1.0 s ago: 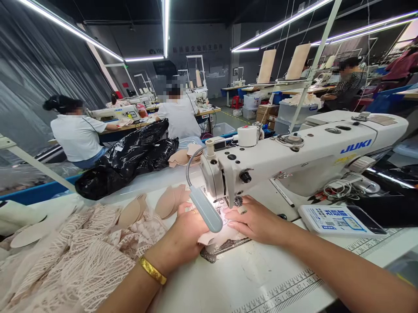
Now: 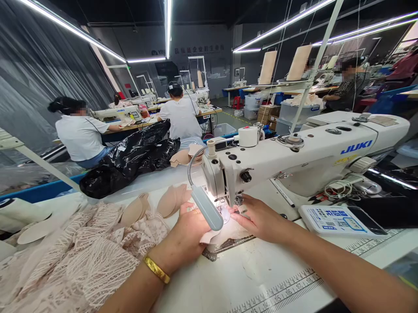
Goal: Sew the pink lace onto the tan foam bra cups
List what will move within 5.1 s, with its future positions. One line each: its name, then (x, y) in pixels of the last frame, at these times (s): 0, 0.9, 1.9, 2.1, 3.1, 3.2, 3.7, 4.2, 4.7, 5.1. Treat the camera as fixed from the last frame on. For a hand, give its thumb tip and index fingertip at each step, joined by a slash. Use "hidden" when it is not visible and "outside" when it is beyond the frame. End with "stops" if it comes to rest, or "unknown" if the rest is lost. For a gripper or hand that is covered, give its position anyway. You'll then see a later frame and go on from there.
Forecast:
tan foam bra cup with pink lace: (221, 231) (222, 231) (203, 211) (201, 208) (195, 202) stops
pink lace piece: hidden hidden hidden hidden outside outside (205, 303) outside outside outside
left hand: (208, 233)/(221, 232) (203, 236)/(215, 235) (215, 235)/(217, 242) (216, 230)/(218, 236) outside/(108, 309) outside/(142, 305) (179, 286)/(182, 285) outside (208, 303)/(200, 277) (193, 304)/(195, 289)
right hand: (234, 214)/(232, 214) (234, 217)/(237, 223) (232, 228)/(238, 236) (231, 226)/(235, 231) (219, 267)/(215, 269) outside/(177, 288) (222, 303)/(219, 281) (227, 273)/(233, 271) (212, 291)/(215, 280) (223, 265)/(228, 276)

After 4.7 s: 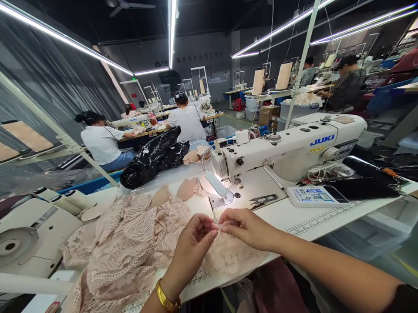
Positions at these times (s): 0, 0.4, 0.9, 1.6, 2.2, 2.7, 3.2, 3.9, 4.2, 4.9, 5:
pink lace piece: (229, 249) (210, 244) (223, 234) (235, 234) (236, 246) (201, 212) (207, 199) (209, 200) (210, 198) (224, 208) (224, 209)
tan foam bra cup: (161, 196) (161, 196) (163, 193) (213, 225) (218, 245) (205, 214) (218, 207) (223, 208) (223, 207) (221, 203) (222, 203)
left hand: (219, 231)/(213, 223) (211, 229)/(210, 230) (168, 195)/(165, 193) (208, 218)/(203, 224) (226, 237)/(224, 222) (195, 224)/(192, 228) (221, 212)/(218, 222) (224, 213)/(230, 212) (225, 211)/(230, 212) (222, 201)/(226, 204) (222, 201)/(226, 204)
right hand: (221, 228)/(223, 226) (227, 213)/(231, 222) (223, 207)/(227, 213) (230, 201)/(232, 209) (226, 223)/(230, 228) (226, 215)/(222, 222) unknown

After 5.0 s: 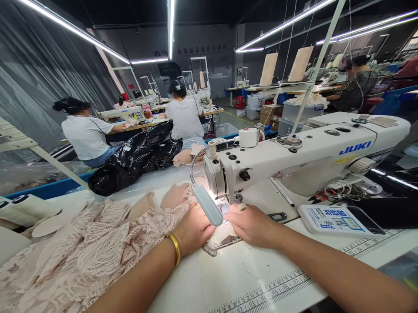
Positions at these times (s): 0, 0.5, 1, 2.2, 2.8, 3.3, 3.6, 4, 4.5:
pink lace piece: (219, 231) (219, 232) (183, 241) (199, 277) (198, 279) (248, 303) (238, 289) (236, 284) (233, 281)
tan foam bra cup: (216, 222) (215, 223) (197, 246) (226, 279) (226, 277) (239, 281) (226, 246) (226, 241) (224, 238)
left hand: (216, 221)/(221, 225) (213, 216)/(216, 219) outside/(230, 293) (204, 262)/(205, 253) (209, 258)/(210, 247) unknown
right hand: (238, 223)/(230, 227) (238, 223)/(232, 228) (212, 262)/(213, 229) (243, 292)/(240, 240) (243, 291)/(237, 239) (241, 255)/(230, 251) (233, 222)/(233, 236) (238, 218)/(228, 230) (238, 217)/(227, 226)

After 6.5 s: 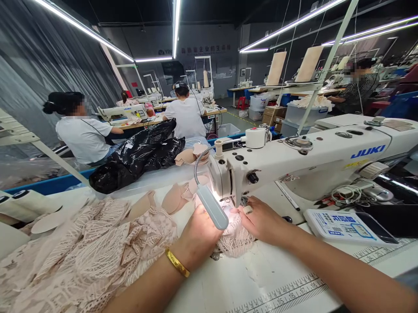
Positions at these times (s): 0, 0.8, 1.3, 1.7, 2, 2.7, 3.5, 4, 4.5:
pink lace piece: (235, 237) (230, 236) (229, 230) (229, 228) (229, 228) (226, 224) (220, 219) (212, 215) (217, 240)
tan foam bra cup: (225, 222) (227, 229) (225, 222) (224, 220) (224, 219) (216, 211) (212, 209) (209, 206) (209, 212)
left hand: (218, 222)/(225, 235) (213, 243)/(221, 244) (210, 233)/(223, 233) (213, 229)/(224, 232) (214, 228)/(227, 227) (224, 246)/(238, 247) (215, 222)/(224, 228) unknown
right hand: (244, 215)/(237, 222) (248, 219)/(240, 226) (243, 220)/(229, 219) (246, 217)/(238, 222) (245, 213)/(236, 217) (248, 231)/(250, 242) (244, 224)/(238, 230) (242, 229)/(241, 238) unknown

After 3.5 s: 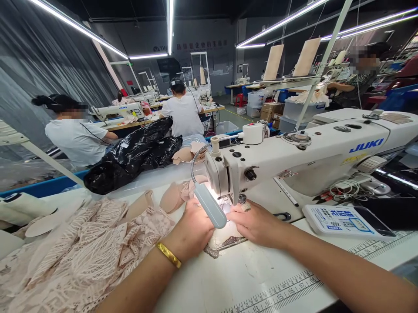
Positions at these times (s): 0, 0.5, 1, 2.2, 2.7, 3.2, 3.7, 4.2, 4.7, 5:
pink lace piece: (219, 217) (211, 213) (216, 238) (219, 219) (198, 210) hidden hidden hidden hidden hidden
tan foam bra cup: (210, 207) (208, 204) (208, 210) (206, 205) (195, 202) hidden hidden hidden hidden hidden
black thread snips: (283, 217) (283, 217) (283, 217) (283, 217) (283, 217) (283, 217) (283, 217) (277, 222) (247, 239) (220, 281)
pink lace piece: hidden hidden hidden hidden hidden hidden outside (182, 290) (51, 256) (176, 291)
right hand: (243, 221)/(237, 228) (241, 227)/(240, 236) unknown

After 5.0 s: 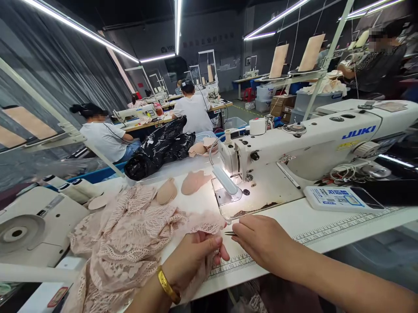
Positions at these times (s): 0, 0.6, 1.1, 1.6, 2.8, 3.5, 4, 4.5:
black thread snips: (233, 233) (269, 207) (271, 193) stops
pink lace piece: (204, 230) (204, 231) (214, 233) (232, 273) (221, 242) (225, 253) (208, 208) (207, 200)
tan foam bra cup: (167, 191) (167, 191) (167, 191) (167, 191) (178, 192) (217, 236) (213, 208) (224, 204)
left hand: (228, 236)/(226, 261) (162, 215)/(158, 204) (234, 275)/(228, 237) (227, 252)/(219, 268) (173, 188)/(170, 188) (226, 237)/(225, 224) (210, 223)/(208, 226) (225, 206)/(223, 214)
right hand: (235, 233)/(242, 242) (265, 216)/(265, 216) (224, 237)/(228, 242) (235, 252)/(238, 245) (232, 202)/(233, 202) (234, 216)/(222, 208) (229, 210)/(228, 218) (245, 203)/(239, 210)

